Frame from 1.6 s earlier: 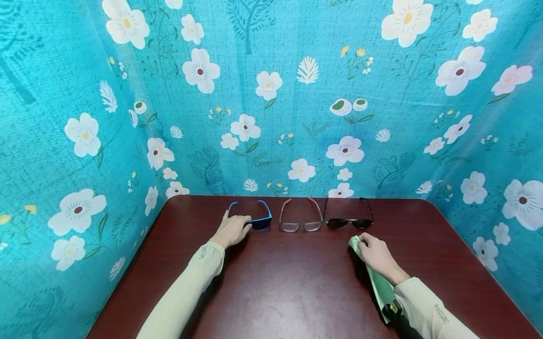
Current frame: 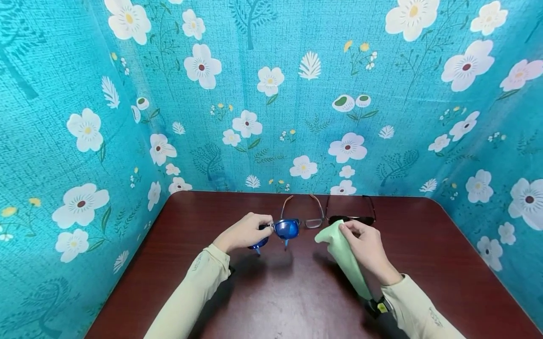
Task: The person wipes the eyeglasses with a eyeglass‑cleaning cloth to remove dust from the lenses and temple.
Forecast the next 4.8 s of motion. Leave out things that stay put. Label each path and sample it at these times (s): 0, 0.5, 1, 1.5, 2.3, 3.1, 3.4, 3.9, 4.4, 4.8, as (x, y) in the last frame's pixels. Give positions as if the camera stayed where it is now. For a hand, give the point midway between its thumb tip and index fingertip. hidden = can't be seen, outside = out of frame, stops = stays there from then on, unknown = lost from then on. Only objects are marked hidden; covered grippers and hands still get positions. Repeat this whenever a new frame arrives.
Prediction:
blue sunglasses with striped temples: (274, 232) (288, 239) (286, 238) (287, 238) (290, 238) (291, 237) (294, 236) (295, 231) (293, 227) (289, 218)
light green cleaning cloth: (343, 252) (327, 244) (322, 251) (312, 254) (325, 251) (329, 252) (331, 252) (332, 250) (333, 255) (333, 256)
left hand: (274, 232) (290, 240) (289, 236) (290, 236) (293, 244) (290, 242) (285, 241) (280, 235) (281, 229) (276, 223)
right hand: (345, 226) (331, 222) (324, 228) (319, 235) (325, 231) (331, 234) (334, 233) stops

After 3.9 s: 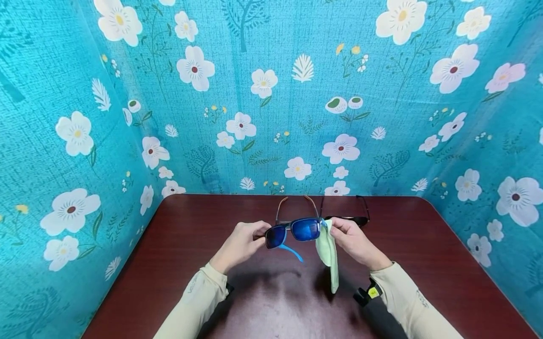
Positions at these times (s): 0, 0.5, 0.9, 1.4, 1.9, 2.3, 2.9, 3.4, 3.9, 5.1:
blue sunglasses with striped temples: (290, 233) (288, 228) (284, 219) (284, 217) (288, 225) (289, 222) (290, 225) (292, 224) (294, 224) (294, 219)
light green cleaning cloth: (327, 250) (328, 255) (328, 257) (329, 259) (327, 250) (324, 243) (325, 233) (303, 229) (321, 251) (314, 255)
left hand: (276, 236) (276, 231) (271, 224) (271, 225) (270, 228) (268, 224) (268, 223) (270, 222) (273, 225) (274, 227)
right hand: (329, 232) (332, 234) (330, 233) (332, 238) (330, 228) (331, 222) (321, 218) (302, 230) (308, 221) (305, 222)

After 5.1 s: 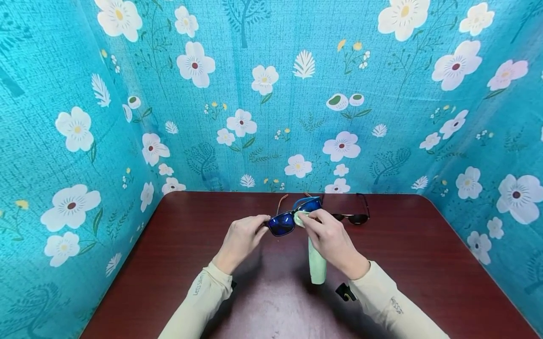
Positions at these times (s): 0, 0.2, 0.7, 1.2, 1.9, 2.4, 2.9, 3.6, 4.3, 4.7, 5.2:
blue sunglasses with striped temples: (294, 217) (296, 219) (293, 218) (294, 211) (299, 215) (299, 211) (300, 214) (298, 208) (289, 198) (287, 196) (278, 191)
light green cleaning cloth: (315, 252) (317, 250) (327, 243) (316, 246) (308, 245) (304, 256) (312, 245) (305, 252) (316, 249) (313, 249) (296, 246)
left hand: (274, 225) (275, 226) (272, 224) (274, 222) (284, 224) (284, 222) (285, 224) (282, 222) (270, 212) (270, 209) (268, 205)
right hand: (306, 220) (310, 214) (322, 211) (313, 216) (303, 217) (289, 232) (306, 218) (296, 229) (312, 222) (315, 227) (312, 222)

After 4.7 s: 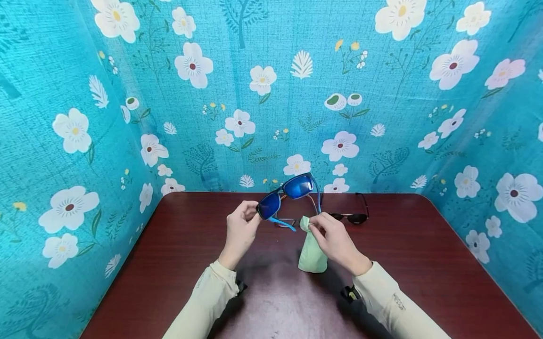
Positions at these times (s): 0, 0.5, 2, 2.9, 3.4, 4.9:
blue sunglasses with striped temples: (285, 196) (277, 191) (271, 215) (281, 218) (285, 216) (295, 217)
light green cleaning cloth: (311, 249) (295, 246) (324, 248) (334, 240) (327, 227) (309, 222)
left hand: (268, 209) (266, 205) (270, 212) (269, 216) (269, 214) (282, 216)
right hand: (314, 227) (311, 222) (324, 216) (334, 208) (340, 202) (307, 219)

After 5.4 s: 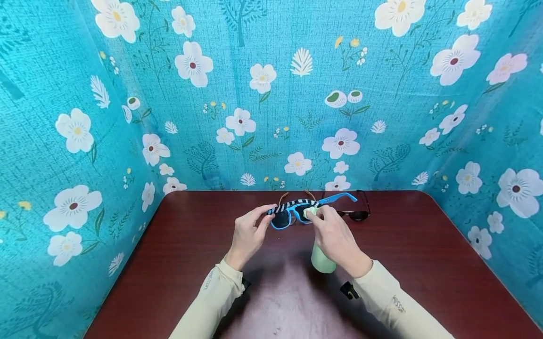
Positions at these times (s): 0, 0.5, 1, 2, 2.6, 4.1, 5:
light green cleaning cloth: (321, 250) (319, 250) (319, 248) (317, 251) (303, 247) (303, 250) (308, 246)
right hand: (315, 218) (314, 219) (312, 222) (316, 222) (300, 220) (291, 230) (308, 215)

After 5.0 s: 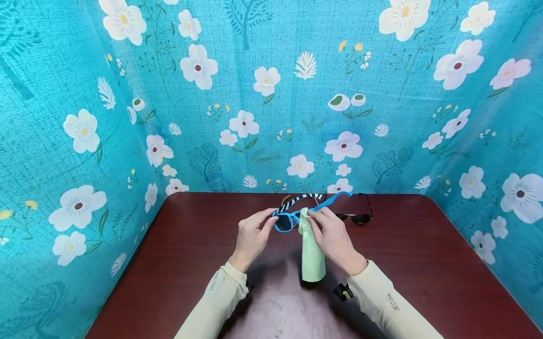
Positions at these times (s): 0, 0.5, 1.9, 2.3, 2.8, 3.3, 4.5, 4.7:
blue sunglasses with striped temples: (297, 215) (304, 215) (301, 214) (302, 213) (296, 211) (296, 211) (237, 207) (222, 207)
light green cleaning cloth: (311, 249) (300, 252) (292, 250) (297, 244) (314, 231) (314, 228) (331, 231) (335, 234)
left hand: (282, 214) (291, 218) (298, 221) (299, 222) (291, 221) (290, 220) (245, 217) (234, 217)
right hand: (311, 217) (309, 219) (314, 226) (320, 224) (338, 215) (339, 214) (353, 214) (356, 216)

